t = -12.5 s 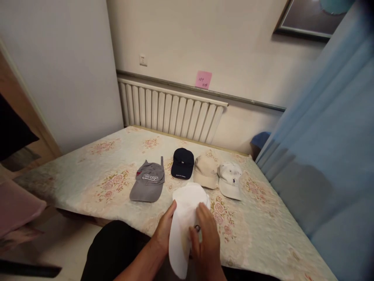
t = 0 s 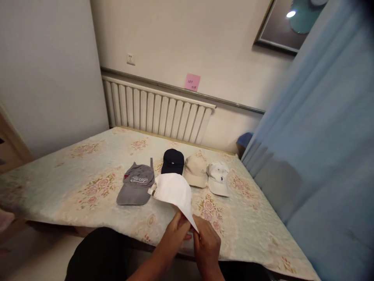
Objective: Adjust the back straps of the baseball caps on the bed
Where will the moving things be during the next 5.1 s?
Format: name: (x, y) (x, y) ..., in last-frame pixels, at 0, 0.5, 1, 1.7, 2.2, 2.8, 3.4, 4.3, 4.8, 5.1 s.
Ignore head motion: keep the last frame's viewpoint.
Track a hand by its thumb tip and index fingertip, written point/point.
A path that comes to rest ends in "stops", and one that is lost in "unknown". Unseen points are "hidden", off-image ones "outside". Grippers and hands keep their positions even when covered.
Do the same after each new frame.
white CK baseball cap: (174, 197) (177, 197) (193, 211) (217, 214) (227, 214) stops
left hand: (191, 219)/(193, 212) (191, 214)/(191, 208) (192, 227)/(197, 216) (201, 225)/(201, 225) (188, 221)/(192, 221) (188, 220)/(193, 221) (188, 221)/(192, 221) (161, 221)/(165, 222) (124, 208)/(122, 210) (124, 206)/(124, 205)
right hand: (199, 229)/(192, 217) (198, 237)/(191, 219) (218, 229)/(210, 221) (232, 240)/(227, 234) (240, 239)/(236, 234) (238, 241)/(236, 238) (237, 244)/(240, 246) (190, 225)/(189, 225) stops

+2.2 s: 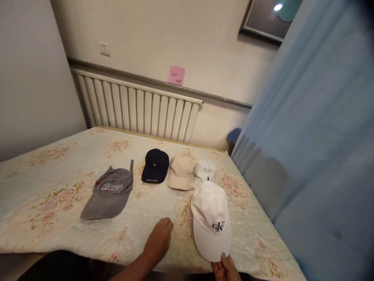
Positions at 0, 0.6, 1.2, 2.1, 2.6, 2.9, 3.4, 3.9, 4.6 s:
white CK baseball cap: (211, 220) (209, 220) (207, 221) (192, 232) stops
gray baseball cap with white lettering: (109, 193) (109, 193) (109, 193) (109, 193) (109, 193) (109, 196) (115, 197) (128, 211) (140, 220)
left hand: (166, 233)/(172, 232) (166, 232)/(173, 232) (167, 232)/(172, 232) (132, 237)/(138, 237) (86, 226)/(85, 228) (88, 222)/(88, 221) (99, 219)/(101, 213) (105, 234)/(107, 227) (111, 228)/(118, 232)
right hand: (223, 250)/(221, 242) (221, 252)/(221, 247) (220, 255)/(225, 255) (167, 239)/(166, 238) (167, 240)/(168, 235) (167, 240)/(167, 236) (166, 240)/(166, 236) (167, 239)/(166, 236) (151, 233)/(150, 219)

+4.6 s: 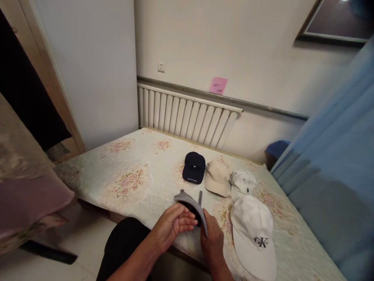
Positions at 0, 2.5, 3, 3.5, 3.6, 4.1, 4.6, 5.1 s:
gray baseball cap with white lettering: (193, 208) (206, 211) (202, 216) (201, 218) (202, 218) (203, 217) (204, 219) (200, 221)
left hand: (185, 207)/(188, 212) (182, 208)/(184, 200) (185, 214)/(184, 210) (185, 214)/(184, 212) (184, 215)/(183, 212) (171, 217)/(166, 215) (188, 223)/(190, 215) (185, 218)/(183, 215)
right hand: (205, 222)/(202, 211) (228, 215)/(227, 211) (221, 216)/(220, 216) (222, 217)/(222, 211) (222, 218)/(222, 211) (224, 218)/(225, 218) (220, 218)/(223, 211) (218, 218)/(220, 211)

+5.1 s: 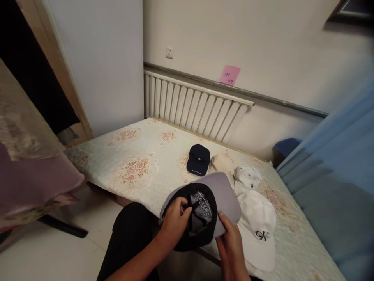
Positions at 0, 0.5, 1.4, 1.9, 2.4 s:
gray baseball cap with white lettering: (203, 211) (207, 211) (205, 220) stops
left hand: (189, 207)/(188, 204) (183, 206)/(185, 192) (190, 213)/(194, 207) (190, 209)/(194, 203) (188, 206)/(193, 201)

